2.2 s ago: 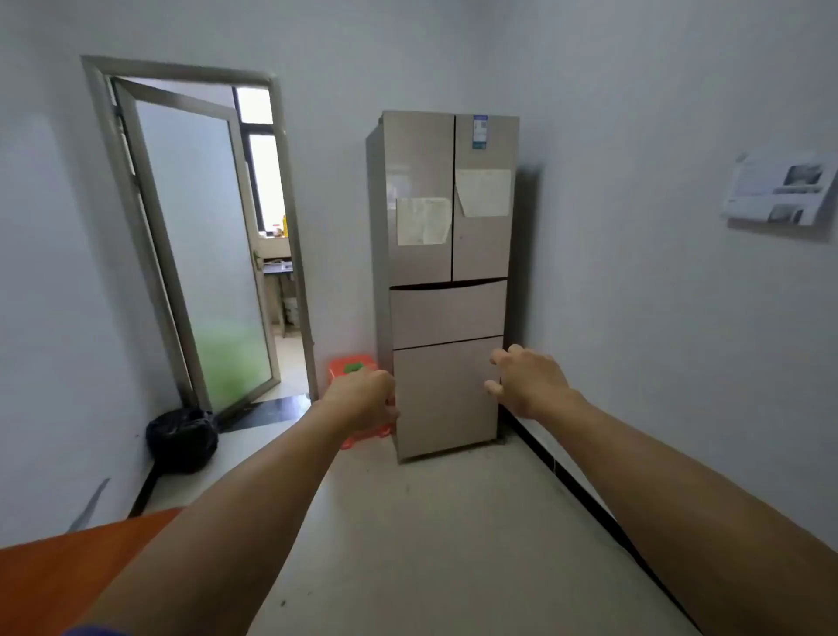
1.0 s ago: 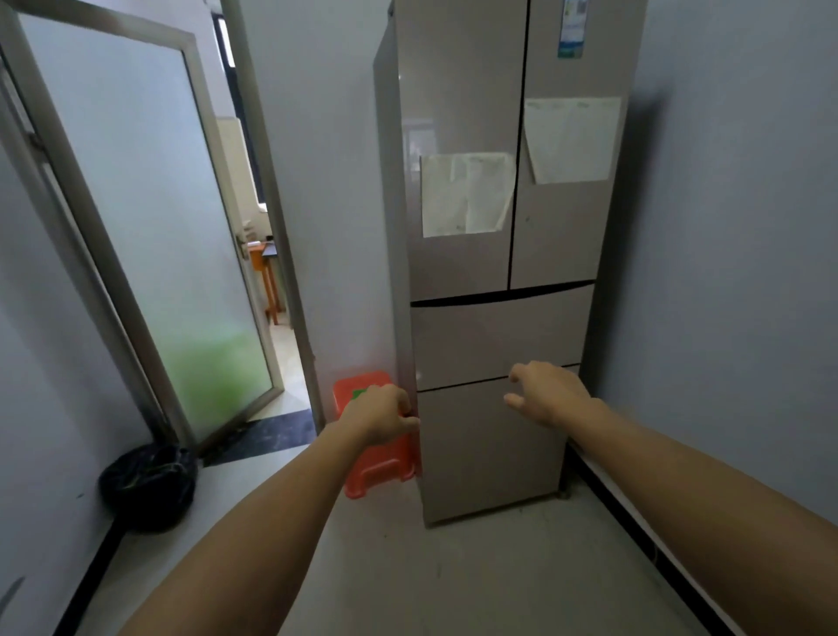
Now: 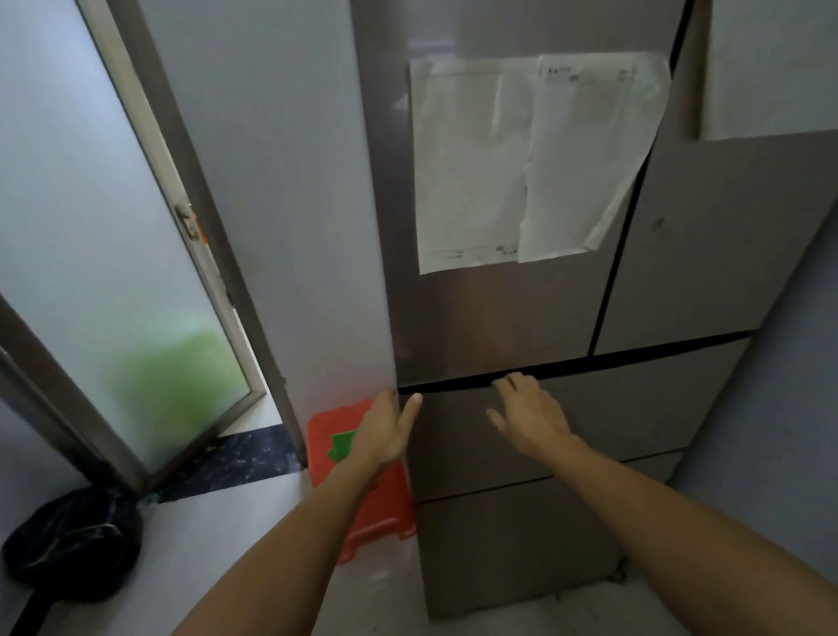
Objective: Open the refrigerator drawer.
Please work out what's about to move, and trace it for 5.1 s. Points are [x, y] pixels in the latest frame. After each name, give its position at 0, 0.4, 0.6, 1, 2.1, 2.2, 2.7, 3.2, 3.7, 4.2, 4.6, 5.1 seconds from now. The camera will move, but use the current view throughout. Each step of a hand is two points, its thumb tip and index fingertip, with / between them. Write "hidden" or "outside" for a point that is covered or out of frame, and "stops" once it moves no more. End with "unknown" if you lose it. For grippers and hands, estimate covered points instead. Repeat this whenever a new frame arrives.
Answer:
refrigerator compartment door: [576, 417] [568, 420] [574, 433] [605, 473] outside outside outside outside [836, 447] stops
clear plastic refrigerator drawer: hidden hidden hidden [498, 393] [498, 393] [498, 393] [498, 393] [498, 393] [498, 393] [524, 403] [529, 407] [548, 425]
left hand: [417, 394]/[403, 397] [417, 375]/[411, 384] [410, 378]/[408, 392] [458, 460]/[446, 512] outside outside outside [779, 451]/[757, 441] [518, 418]/[526, 430] [463, 373]/[471, 364] [462, 390]/[477, 378] [475, 443]/[490, 450]
right hand: [487, 407]/[497, 382] [483, 407]/[499, 392] [485, 414]/[501, 393] [574, 471]/[564, 456] outside outside outside outside [640, 390]/[633, 403] [635, 350]/[618, 347] [639, 357]/[618, 358] [677, 403]/[661, 405]

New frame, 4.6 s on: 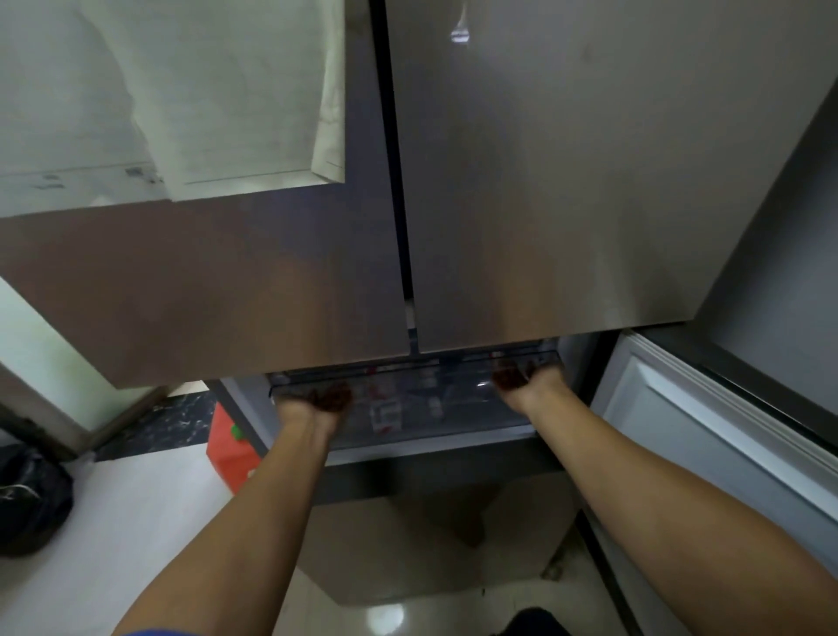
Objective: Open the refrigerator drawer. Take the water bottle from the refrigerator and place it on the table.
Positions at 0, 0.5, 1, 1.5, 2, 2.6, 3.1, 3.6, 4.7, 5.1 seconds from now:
clear plastic refrigerator drawer: [416, 400] [419, 428] [426, 461] [432, 470] [413, 457] stops
water bottle with red label: hidden [342, 486] [342, 486] [342, 486] [342, 486] [349, 448] [527, 390] [524, 404] hidden hidden
left hand: [289, 384]/[317, 368] [266, 463]/[310, 466] [260, 506]/[299, 483] [254, 543]/[311, 530] [263, 555]/[281, 557] [275, 468]/[281, 488] [421, 432]/[423, 407] [426, 437]/[427, 404] outside unknown
right hand: [545, 347]/[517, 348] [573, 417]/[547, 420] [607, 474]/[560, 462] [588, 486]/[537, 515] [423, 432]/[434, 452] [436, 401]/[444, 422] [594, 399]/[605, 416] [549, 411]/[567, 425] outside unknown

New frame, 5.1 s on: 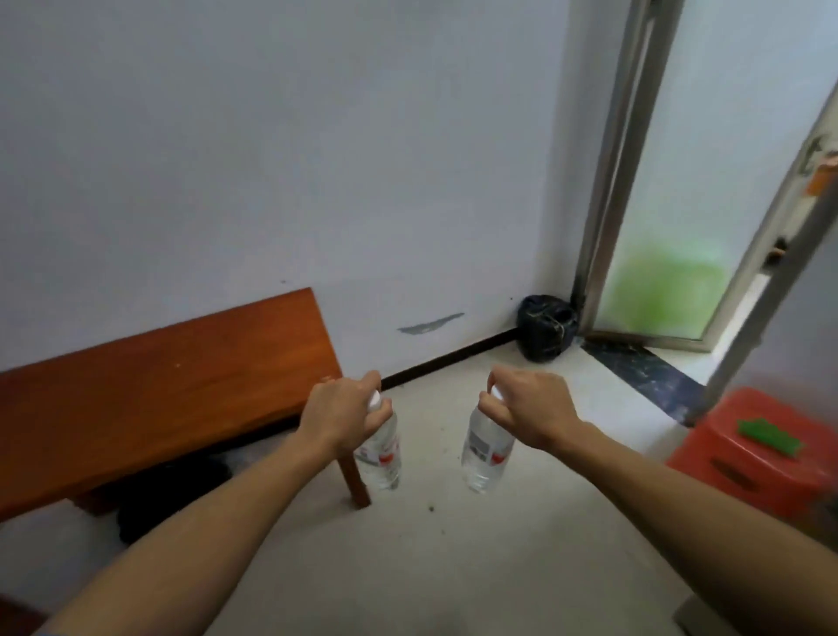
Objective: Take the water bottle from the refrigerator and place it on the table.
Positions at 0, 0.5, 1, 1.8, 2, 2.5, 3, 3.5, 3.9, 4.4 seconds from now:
water bottle with red label: [487, 443] [212, 398] [42, 416] outside outside outside outside outside hidden hidden
water bottle with red label: [378, 446] [101, 474] outside outside outside outside outside outside hidden hidden
left hand: [391, 396]/[372, 395] [92, 427]/[66, 437] outside outside outside outside outside outside [72, 384]/[86, 380] [283, 434]/[295, 427]
right hand: [477, 391]/[494, 391] [193, 370]/[216, 366] [18, 391]/[46, 384] outside/[6, 340] outside outside outside [7, 330]/[26, 322] [95, 397]/[118, 389] [285, 497]/[313, 500]

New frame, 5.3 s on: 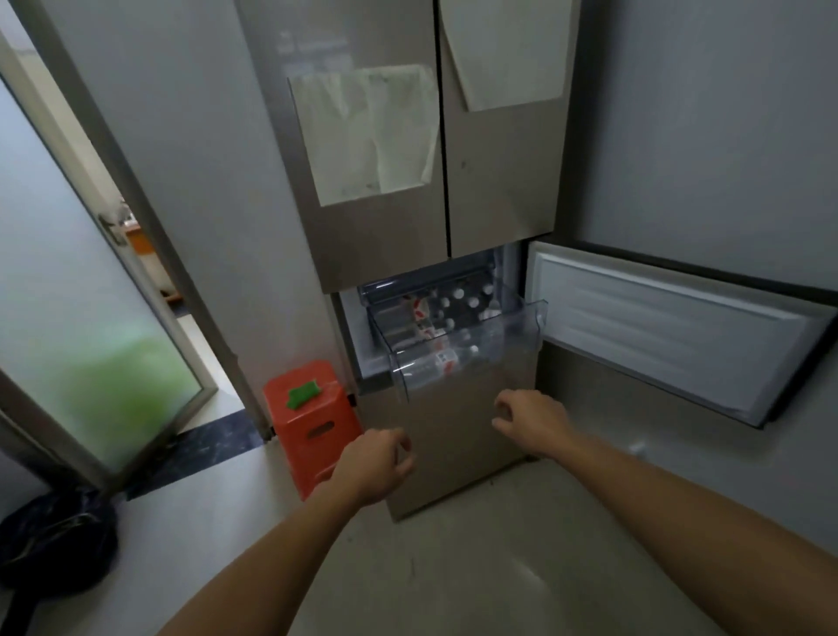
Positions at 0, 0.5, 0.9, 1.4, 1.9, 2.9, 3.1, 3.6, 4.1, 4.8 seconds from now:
water bottle with red label: [490, 319] [490, 319] [490, 315] [493, 347] [494, 324] [484, 301] [475, 290] [468, 301] [419, 506] hidden
water bottle with red label: [426, 336] [426, 336] [426, 336] [426, 336] [428, 342] [419, 324] [420, 310] [431, 318] outside hidden
left hand: [412, 454]/[409, 447] [429, 339]/[428, 336] [442, 329]/[439, 333] [439, 328]/[436, 338] [457, 324]/[454, 323] [433, 298]/[427, 294] [422, 285]/[411, 281] [408, 279]/[396, 286] [361, 633]/outside unknown
right hand: [489, 418]/[494, 402] [480, 320]/[483, 312] [490, 297]/[500, 299] [479, 314]/[488, 316] [482, 296]/[491, 299] [477, 265]/[489, 260] [474, 253]/[485, 249] [467, 255]/[475, 252] [413, 470]/[404, 452] unknown

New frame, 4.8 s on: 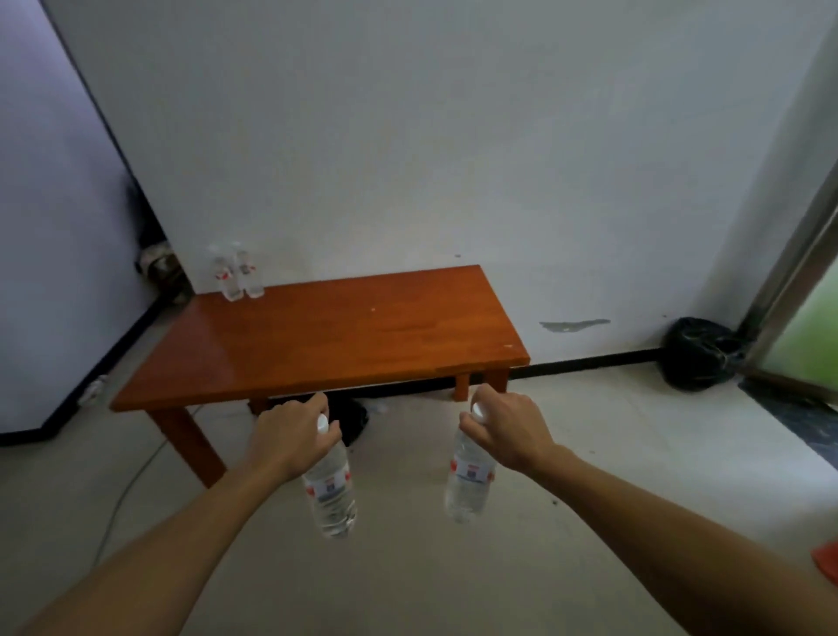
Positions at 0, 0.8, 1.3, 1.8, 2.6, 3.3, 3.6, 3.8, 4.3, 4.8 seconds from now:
water bottle with red label: [470, 468] [315, 349] [304, 313] [281, 278] [269, 281] [269, 281] hidden hidden hidden hidden
water bottle with red label: [329, 483] [203, 339] [209, 285] [222, 260] [211, 244] [225, 241] hidden hidden hidden hidden
left hand: [340, 419]/[322, 422] [215, 318]/[202, 317] [221, 275]/[212, 273] [228, 257]/[223, 257] [224, 240]/[221, 243] [344, 260]/[342, 260] [427, 310]/[424, 310] [494, 342]/[497, 341] [772, 456]/[763, 449] outside
right hand: [456, 417]/[473, 414] [287, 302]/[299, 302] [281, 267]/[289, 267] [263, 243]/[272, 243] [258, 253]/[265, 244] [376, 288]/[387, 287] [464, 346]/[483, 349] [522, 396]/[547, 404] [828, 596]/outside outside

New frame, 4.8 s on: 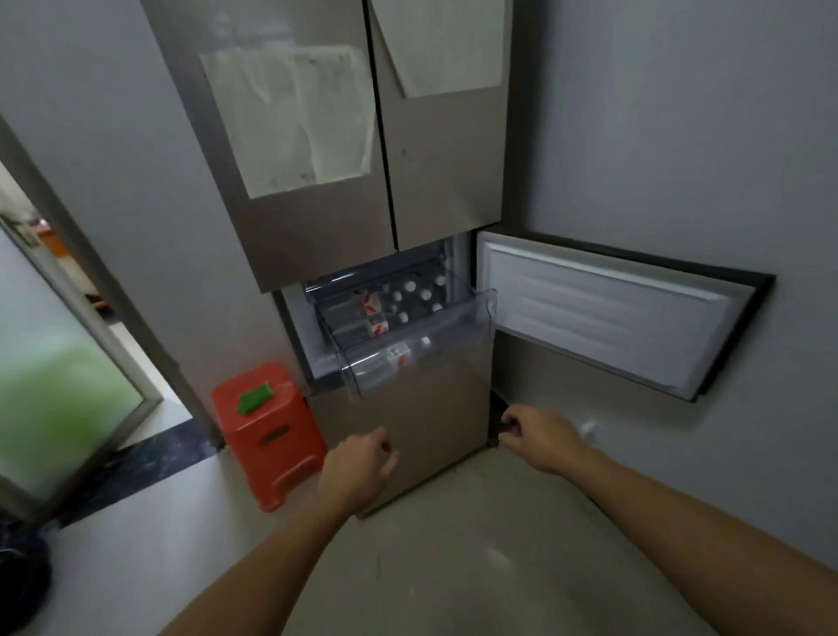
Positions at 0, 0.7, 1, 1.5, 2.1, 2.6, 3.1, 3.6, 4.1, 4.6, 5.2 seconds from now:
clear plastic refrigerator drawer: [406, 328] [405, 306] [407, 311] [423, 315] [417, 307] stops
water bottle with red label: [395, 357] [395, 357] [395, 357] [395, 357] [395, 357] [405, 361] [433, 306] [431, 302] [420, 306] [426, 274] [386, 362]
water bottle with red label: [364, 306] [364, 306] [364, 306] [364, 306] [364, 306] [364, 306] [370, 311] [371, 319] [370, 308] [362, 300] [317, 450]
left hand: [397, 450]/[389, 448] [405, 337]/[392, 332] [393, 343]/[386, 340] [403, 358]/[396, 353] [408, 342]/[395, 348] [370, 336]/[365, 344] [389, 306]/[386, 300] [405, 318]/[405, 301] [380, 319]/[374, 301] [347, 265]/[339, 268] [269, 414]/[262, 435]
right hand: [497, 435]/[502, 421] [453, 309]/[443, 296] [456, 314]/[453, 317] [470, 331]/[470, 329] [426, 352]/[424, 351] [407, 359]/[414, 370] [437, 300]/[457, 300] [434, 289]/[446, 286] [410, 290]/[420, 285] [411, 255]/[419, 252] [349, 340]/[348, 333]

